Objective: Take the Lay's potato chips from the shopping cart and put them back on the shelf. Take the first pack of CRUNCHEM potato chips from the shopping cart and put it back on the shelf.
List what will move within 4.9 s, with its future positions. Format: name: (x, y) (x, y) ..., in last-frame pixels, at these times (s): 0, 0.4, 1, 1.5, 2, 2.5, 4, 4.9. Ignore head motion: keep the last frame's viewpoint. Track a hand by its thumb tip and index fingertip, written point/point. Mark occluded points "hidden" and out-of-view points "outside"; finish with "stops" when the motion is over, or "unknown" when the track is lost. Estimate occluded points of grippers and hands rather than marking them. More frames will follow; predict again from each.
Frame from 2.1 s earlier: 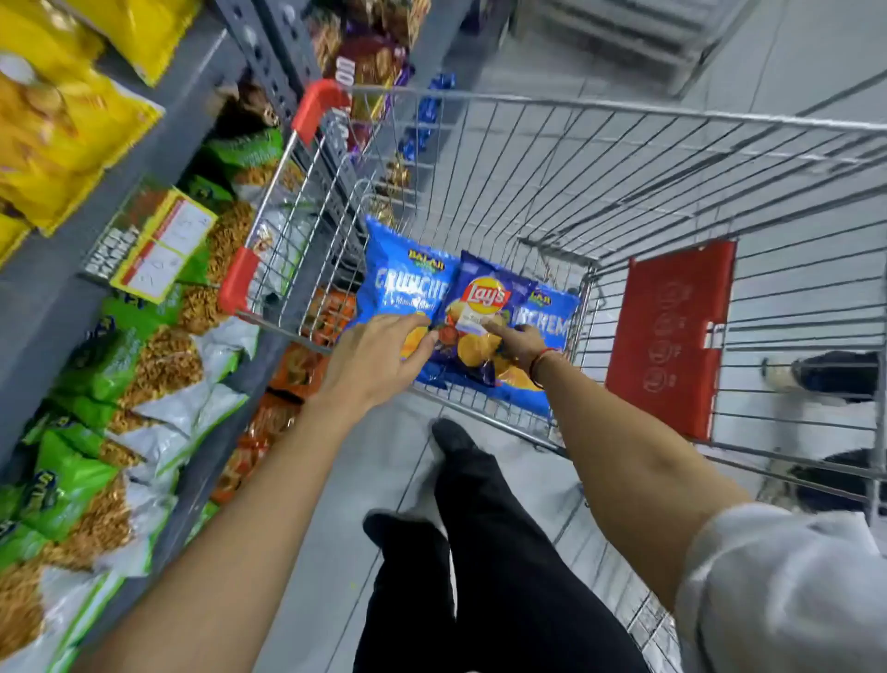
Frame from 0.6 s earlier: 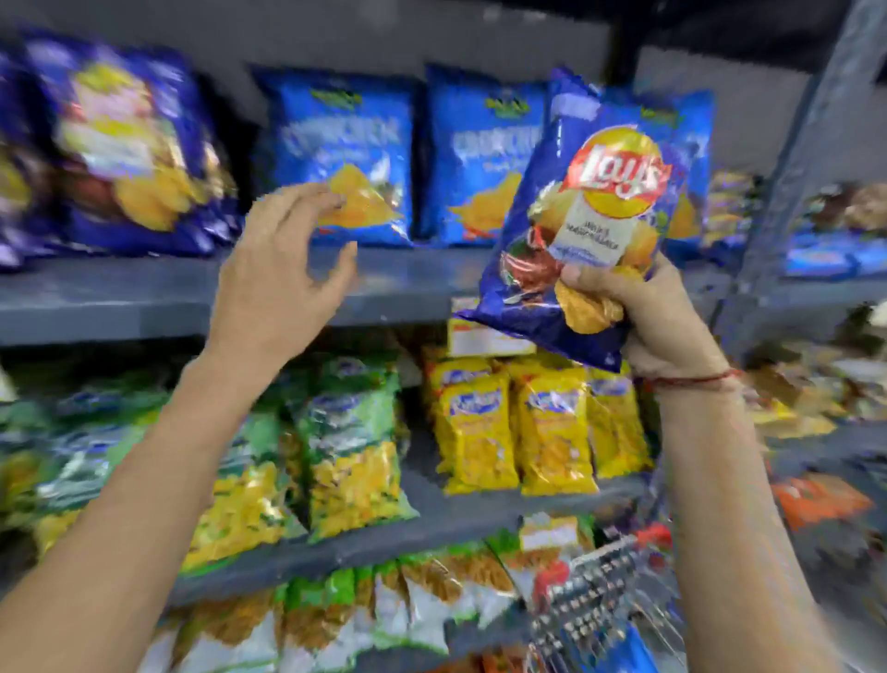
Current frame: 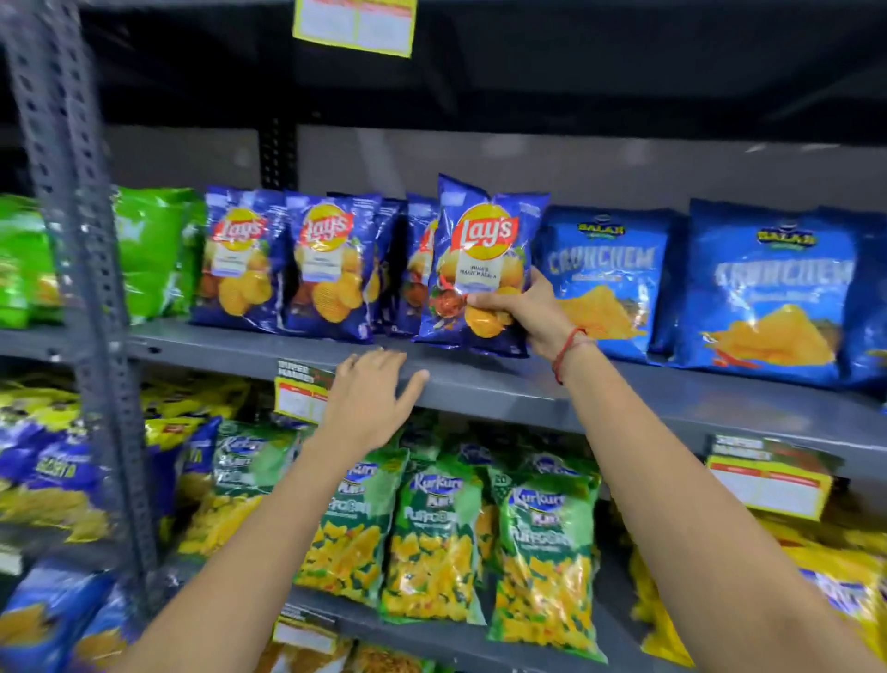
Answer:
dark blue Lay's chips bag: (480, 268) (455, 283) (443, 286) stops
left hand: (429, 371)/(400, 357) (425, 383)/(405, 370) (718, 532)/(712, 510) outside outside outside outside outside/(840, 334)
right hand: (466, 308)/(486, 279) (444, 323)/(463, 297) (844, 487)/(869, 490) outside outside outside outside outside

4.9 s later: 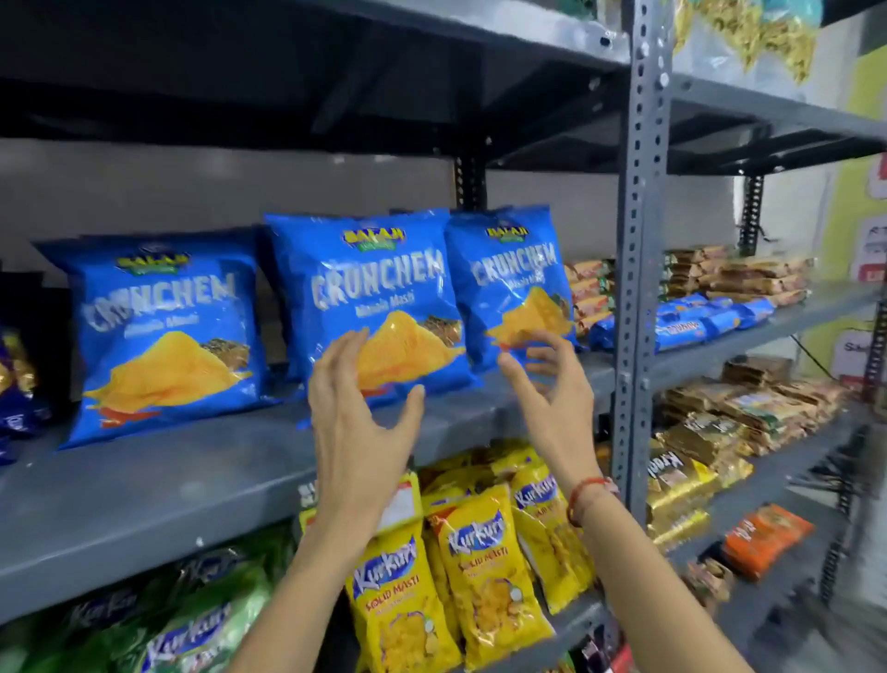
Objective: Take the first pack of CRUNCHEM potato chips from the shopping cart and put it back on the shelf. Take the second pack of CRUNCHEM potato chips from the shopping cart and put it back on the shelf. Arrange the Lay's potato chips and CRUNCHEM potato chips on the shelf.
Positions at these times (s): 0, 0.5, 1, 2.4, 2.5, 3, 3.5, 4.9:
blue Balaji Crunchem chips bag: outside outside outside outside (789, 651) (408, 336) (122, 334) (145, 361)
left hand: (419, 385)/(364, 333) outside outside outside outside/(702, 659) (359, 490)/(314, 406) (65, 429)/(45, 388) outside
right hand: (501, 356)/(526, 333) outside outside outside outside (459, 387)/(467, 368) (154, 321)/(235, 305) outside

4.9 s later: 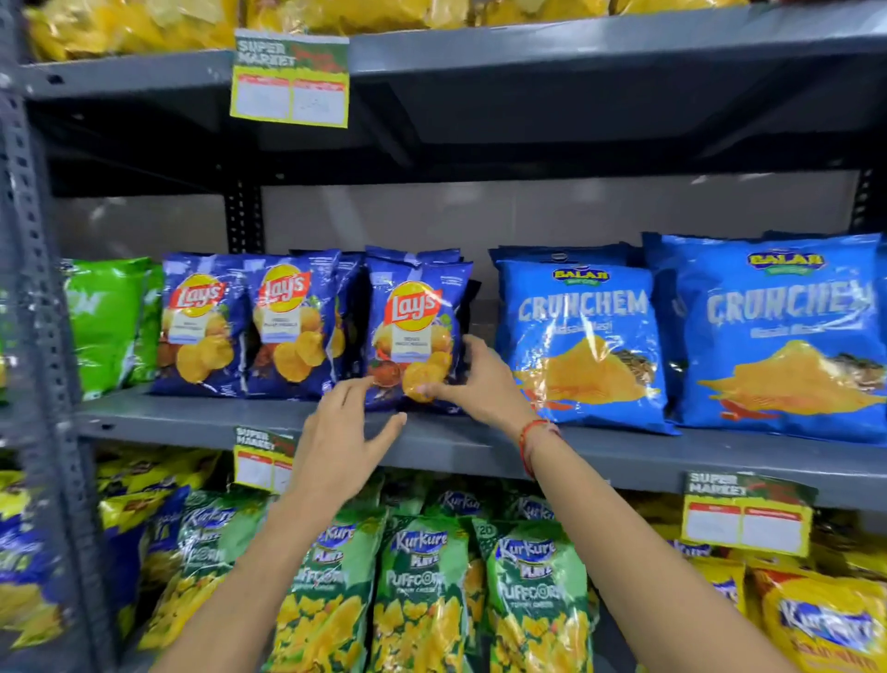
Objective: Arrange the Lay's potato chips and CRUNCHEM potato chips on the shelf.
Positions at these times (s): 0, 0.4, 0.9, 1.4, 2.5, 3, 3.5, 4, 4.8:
dark blue Lay's chips bag: (414, 333) (404, 329) (396, 332) stops
left hand: (405, 411)/(371, 375) (391, 427)/(341, 395) (389, 426)/(347, 410) (406, 415)/(362, 394) (769, 493)/(727, 448) (760, 494)/(721, 456) (761, 495)/(722, 457) (742, 508)/(717, 447) (579, 475)/(559, 442)
right hand: (415, 388)/(454, 338) (398, 395)/(439, 356) (392, 393)/(424, 361) (423, 376)/(461, 335) (811, 365)/(861, 351) (795, 363)/(824, 355) (791, 364)/(858, 339) (801, 344)/outside (592, 344)/(600, 332)

